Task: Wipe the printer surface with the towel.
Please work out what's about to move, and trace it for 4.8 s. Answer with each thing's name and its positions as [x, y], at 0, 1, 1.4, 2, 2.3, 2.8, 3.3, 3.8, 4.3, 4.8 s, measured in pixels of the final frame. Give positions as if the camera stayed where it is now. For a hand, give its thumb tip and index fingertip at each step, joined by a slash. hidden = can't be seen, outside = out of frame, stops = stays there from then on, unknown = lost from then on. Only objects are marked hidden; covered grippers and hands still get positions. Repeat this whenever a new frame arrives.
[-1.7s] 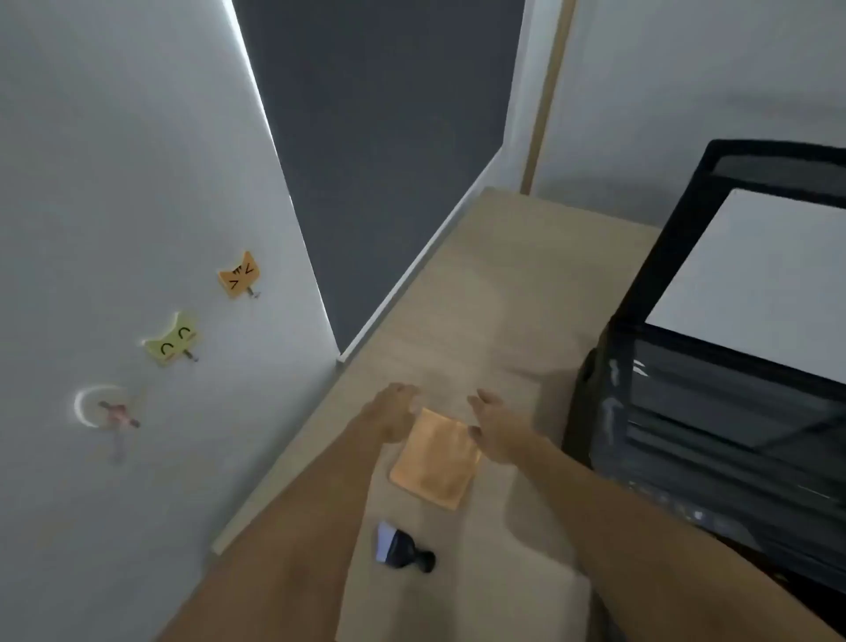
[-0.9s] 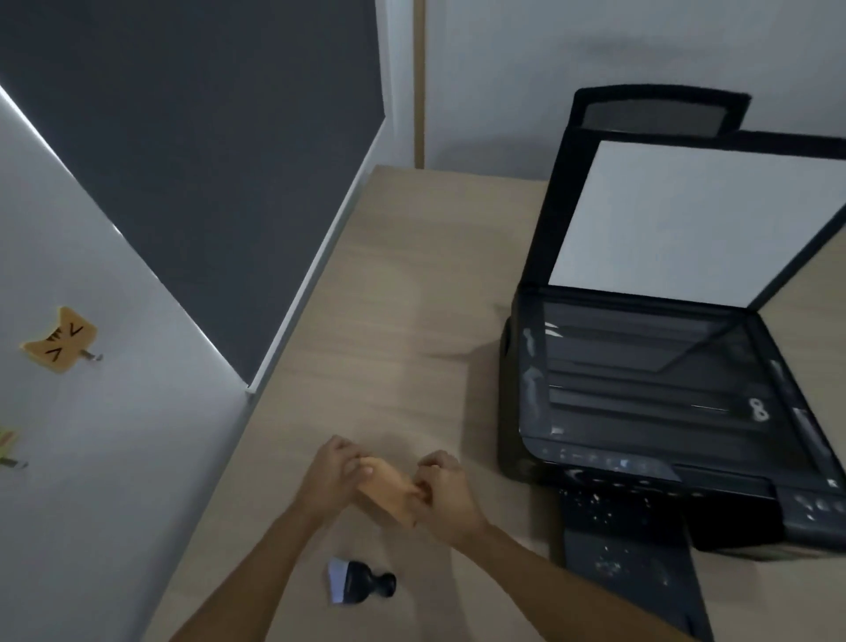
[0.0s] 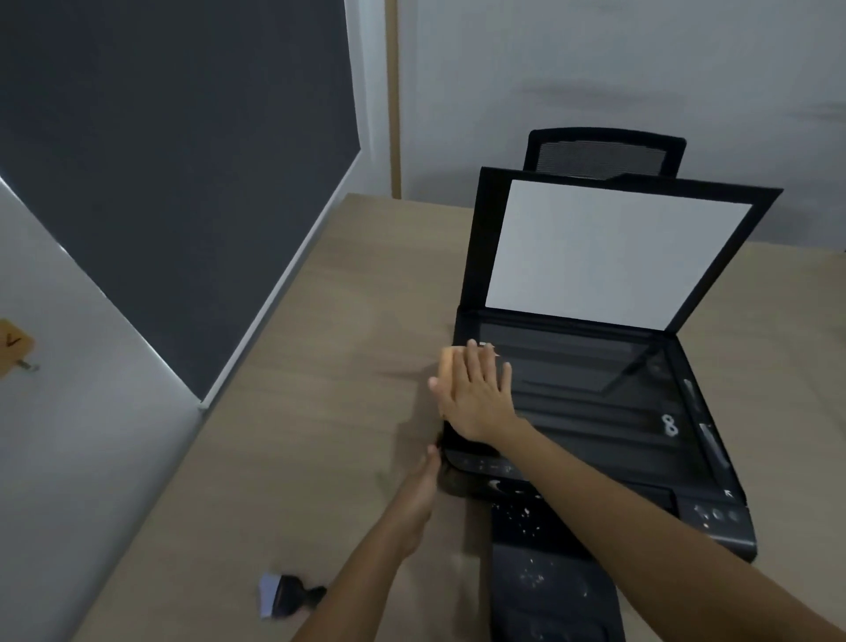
orange towel: [452, 367] [458, 342] [457, 360] [461, 422] [571, 435] [486, 426] [475, 380] [569, 447] [811, 508] [736, 483]
left hand: [434, 442]/[440, 441] [440, 452]/[442, 434] [438, 450]/[441, 432] [426, 437]/[445, 436] [433, 437]/[440, 433] [432, 440]/[438, 436] [428, 430]/[434, 430] [448, 394]/[440, 395] stops
right hand: [434, 377]/[462, 350] [452, 352]/[467, 326] [452, 371]/[468, 342] [448, 448]/[465, 405] [558, 450]/[585, 419] [467, 453]/[481, 406] [454, 398]/[464, 362] [540, 474]/[552, 428] [783, 526]/[793, 482] [720, 506]/[734, 470]

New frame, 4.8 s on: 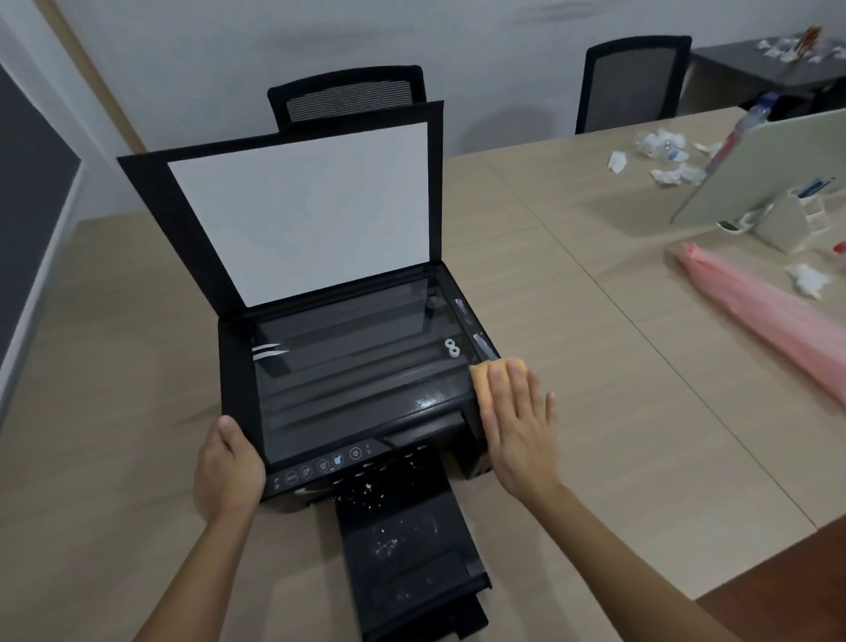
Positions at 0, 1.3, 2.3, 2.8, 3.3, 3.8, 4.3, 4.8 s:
orange towel: [493, 383] [466, 321] [489, 357] [443, 275] [450, 287] [444, 276] [514, 371] [516, 407]
left hand: [217, 420]/[223, 427] [442, 454]/[421, 417] [477, 456]/[469, 409] [480, 456]/[467, 411] [479, 463]/[466, 414] [479, 460]/[466, 413] [483, 447]/[472, 398] [482, 443]/[471, 397]
right hand: [495, 404]/[501, 367] [475, 332]/[465, 315] [511, 372]/[477, 352] [456, 289]/[436, 278] [479, 299]/[449, 288] [469, 289]/[445, 282] [540, 400]/[500, 362] [562, 456]/[509, 414]

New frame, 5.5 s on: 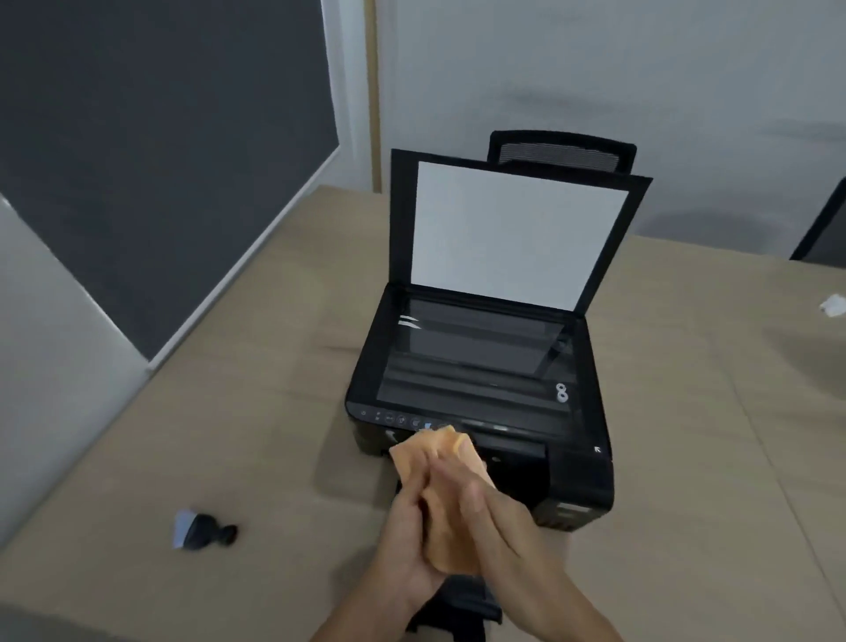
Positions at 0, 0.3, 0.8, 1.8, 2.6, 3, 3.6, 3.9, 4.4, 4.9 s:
orange towel: [444, 487] [307, 466] [353, 426] [341, 424] [352, 411] [408, 446] [536, 477] [553, 511] [548, 525] [482, 450]
left hand: [421, 447]/[471, 463] [288, 439]/[291, 430] [340, 407]/[371, 397] [336, 426]/[343, 416] [336, 395]/[358, 383] [386, 440]/[387, 430] [549, 477]/[543, 470] [533, 494]/[516, 474] [519, 488]/[516, 472] [445, 441]/[423, 445]
right hand: [460, 482]/[424, 455] [586, 420]/[584, 411] [606, 403]/[595, 419] [594, 406]/[589, 417] [595, 407]/[592, 413] [593, 410]/[591, 416] stops

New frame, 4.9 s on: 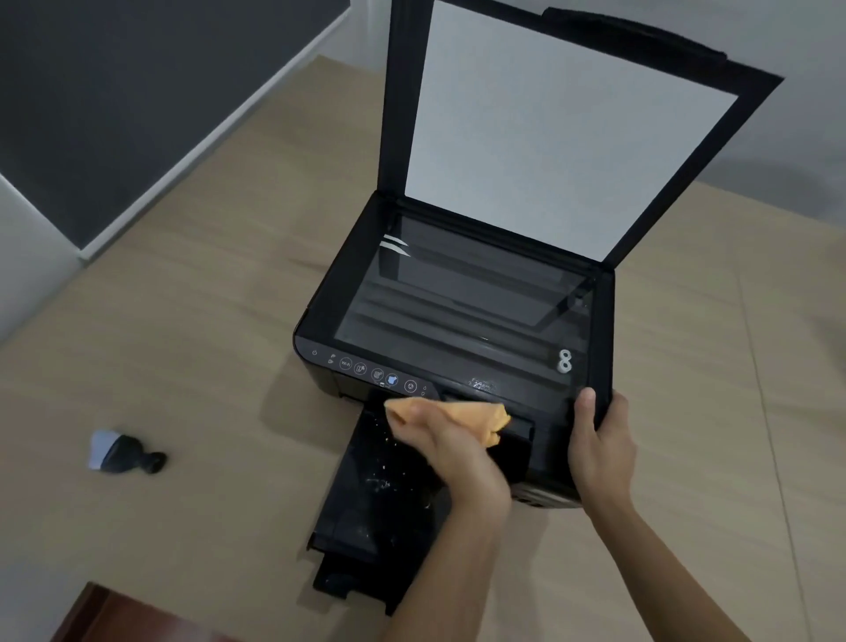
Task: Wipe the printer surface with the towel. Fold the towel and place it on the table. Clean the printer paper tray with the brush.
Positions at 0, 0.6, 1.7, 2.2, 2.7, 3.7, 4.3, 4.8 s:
orange towel: [456, 418] [461, 411] [237, 447] [102, 343] [108, 322] [206, 344] [197, 345] [197, 345]
small black brush with pale bristles: [126, 454] [126, 454] [126, 454] [126, 454] [126, 454] [126, 454] [130, 454] [418, 604]
left hand: [411, 404]/[387, 400] [400, 391]/[392, 389] [232, 468]/[231, 408] [68, 347]/[30, 333] [56, 313]/[59, 299] [153, 360]/[186, 339] [105, 368]/[120, 354] [312, 533]/[327, 540]
right hand: [595, 393]/[597, 391] [595, 393]/[597, 395] [234, 400]/[242, 362] [143, 316]/[154, 304] [152, 336]/[157, 326] [234, 396]/[227, 358] [151, 464]/[170, 453] [434, 596]/[440, 606]

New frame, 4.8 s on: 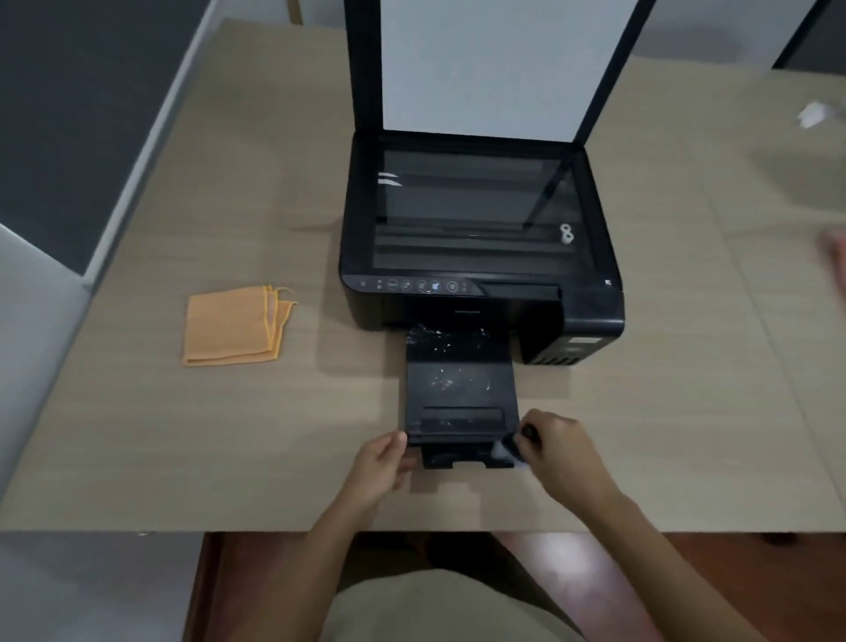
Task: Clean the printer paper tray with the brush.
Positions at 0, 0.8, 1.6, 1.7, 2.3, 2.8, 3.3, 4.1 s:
small black brush with pale bristles: [513, 445] [467, 413] [488, 381] [550, 380] [469, 338] [372, 358] [395, 362] [420, 369]
right hand: [522, 437]/[528, 443] [474, 409]/[477, 416] [492, 378]/[500, 385] [551, 374]/[559, 386] [468, 342]/[472, 332] [373, 357]/[378, 361] [394, 362]/[400, 369] [427, 377]/[427, 374]

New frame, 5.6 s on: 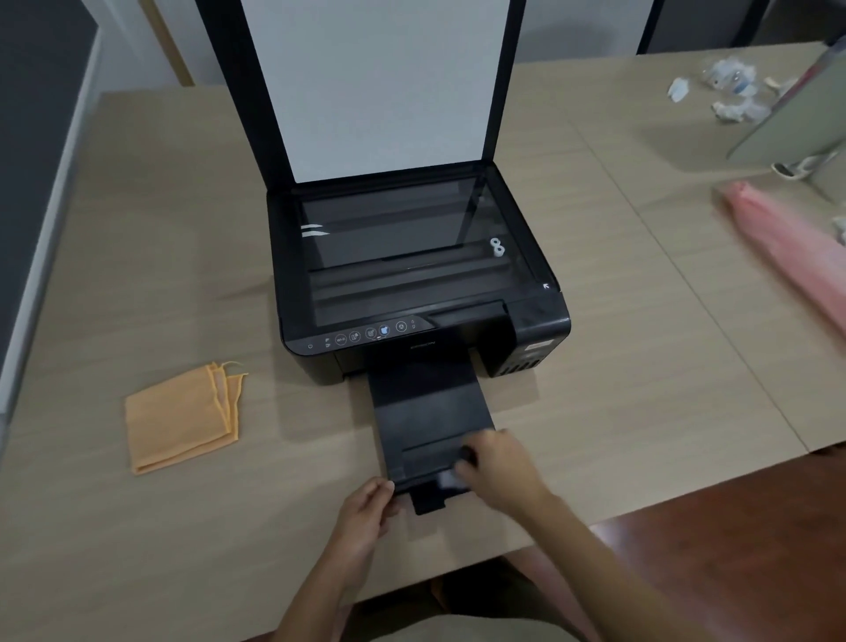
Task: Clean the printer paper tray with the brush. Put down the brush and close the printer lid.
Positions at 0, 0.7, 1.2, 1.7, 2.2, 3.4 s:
small black brush with pale bristles: [459, 467] [474, 437] [480, 409] [202, 507] [180, 512] hidden
black printer lid with white underside: [374, 77] [374, 77] [374, 77] [374, 77] [374, 77] [415, 224]
left hand: [392, 484]/[401, 494] [393, 485]/[401, 486] [388, 486]/[390, 478] [199, 517]/[202, 521] [155, 419]/[102, 414] [294, 299]/[273, 270]
right hand: [462, 459]/[476, 469] [465, 432]/[484, 438] [485, 396]/[497, 412] [238, 488]/[242, 480] [264, 367]/[259, 378] [545, 256]/[535, 239]

